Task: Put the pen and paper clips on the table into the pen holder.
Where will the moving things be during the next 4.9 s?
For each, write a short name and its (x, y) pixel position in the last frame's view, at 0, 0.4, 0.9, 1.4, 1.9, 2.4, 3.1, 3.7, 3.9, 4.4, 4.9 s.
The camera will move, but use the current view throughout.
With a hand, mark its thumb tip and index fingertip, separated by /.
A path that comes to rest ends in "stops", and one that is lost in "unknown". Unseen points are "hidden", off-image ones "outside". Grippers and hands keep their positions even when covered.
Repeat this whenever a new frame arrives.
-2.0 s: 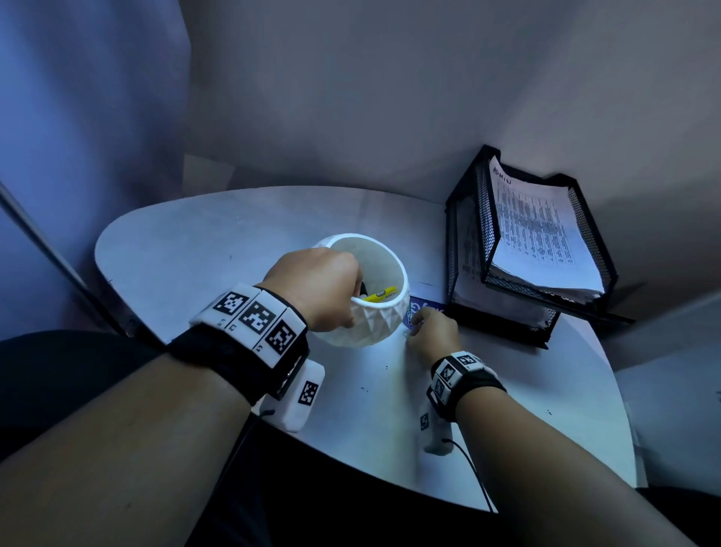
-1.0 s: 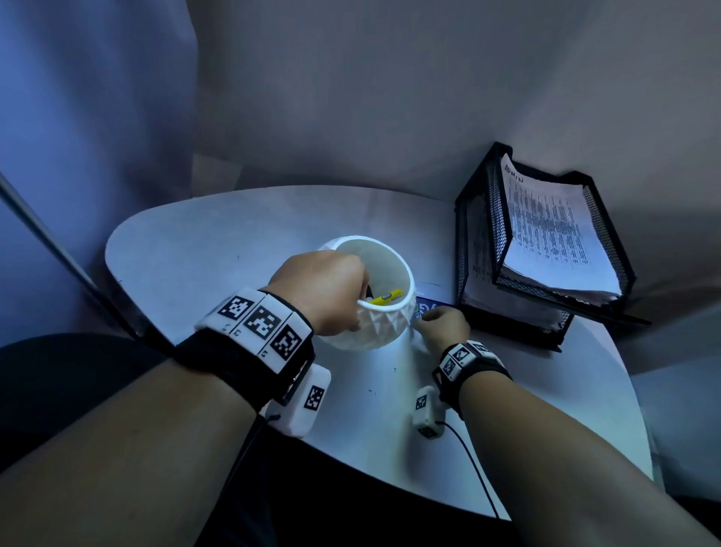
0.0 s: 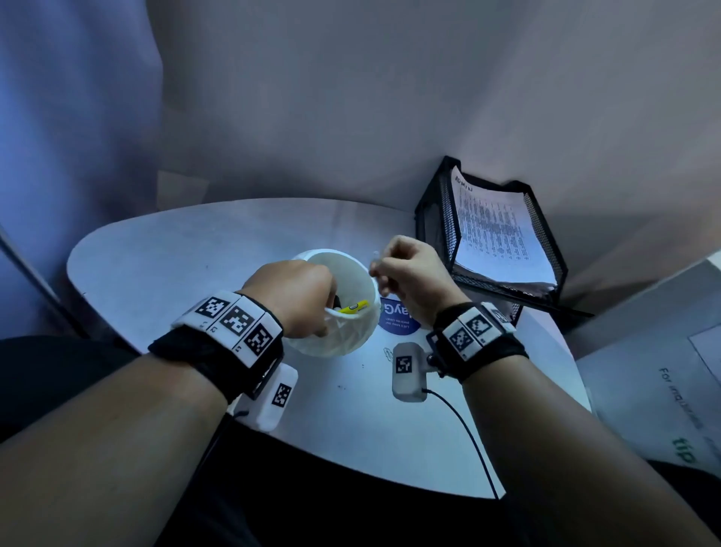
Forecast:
white faceted pen holder: (337, 302) (338, 301) (339, 303) (339, 303) (339, 305) (338, 301) (337, 299) (336, 303) (331, 298) (306, 263) (305, 259)
small paper clip: (389, 354) (389, 354) (389, 354) (389, 354) (389, 354) (389, 354) (380, 315) (370, 273) hidden hidden hidden
left hand: (326, 325)/(325, 307) (324, 322)/(321, 308) (324, 324)/(321, 309) (324, 323)/(322, 309) (326, 327)/(325, 309) (324, 322)/(324, 306) (324, 321)/(325, 306) (326, 325)/(325, 307) (321, 318)/(319, 302) (294, 284)/(290, 272) (295, 279)/(290, 265)
right hand: (373, 274)/(385, 268) (397, 272)/(389, 266) (399, 365)/(397, 361) (407, 353)/(404, 351) (405, 284)/(403, 282) (399, 306)/(393, 304) (392, 364)/(383, 360) (370, 275)/(370, 266) (378, 269)/(375, 261) (379, 324)/(375, 326) (371, 324)/(367, 323)

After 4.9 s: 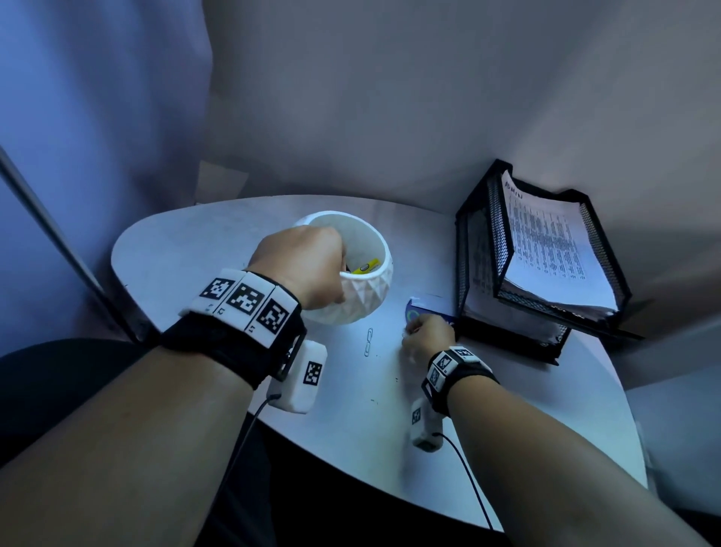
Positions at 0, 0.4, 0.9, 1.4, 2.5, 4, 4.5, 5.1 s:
white faceted pen holder: (349, 268) (348, 271) (352, 279) (351, 279) (348, 278) (347, 279) (344, 273) (332, 259)
small paper clip: hidden hidden hidden (398, 369) (405, 340) (401, 348) (401, 342) (401, 335)
left hand: (338, 289)/(333, 274) (336, 294)/(330, 278) (341, 301)/(336, 285) (342, 300)/(333, 284) (338, 296)/(331, 281) (342, 298)/(331, 284) (336, 291)/(327, 278) (325, 276)/(316, 262)
right hand: (407, 336)/(403, 334) (409, 349)/(402, 349) (411, 357)/(409, 353) (412, 362)/(403, 357) (406, 338)/(408, 334) (396, 339)/(404, 337) (374, 362)/(374, 364) (399, 330)/(404, 327)

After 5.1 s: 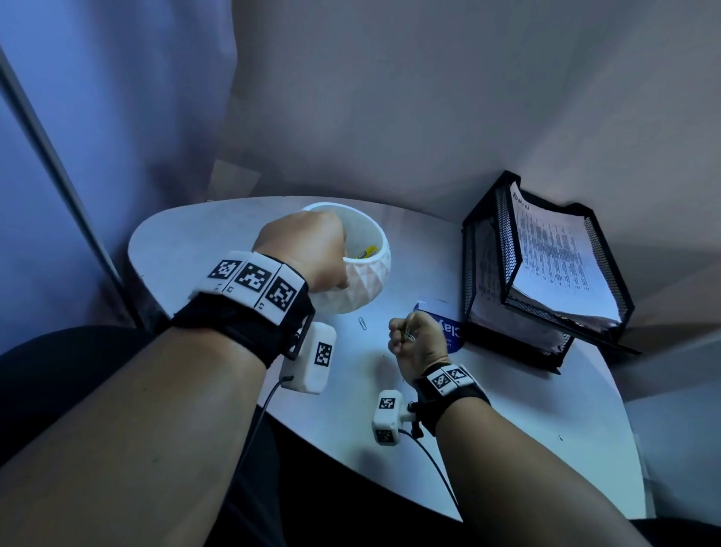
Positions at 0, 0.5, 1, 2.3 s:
white faceted pen holder: (349, 257) (345, 255) (370, 284) (435, 267)
left hand: (342, 273)/(334, 260) (337, 273)/(328, 260) (360, 306)/(354, 289) (426, 287)/(421, 274)
right hand: (408, 332)/(412, 328) (359, 325)/(361, 325) (433, 337)/(434, 343) (522, 429)/(498, 416)

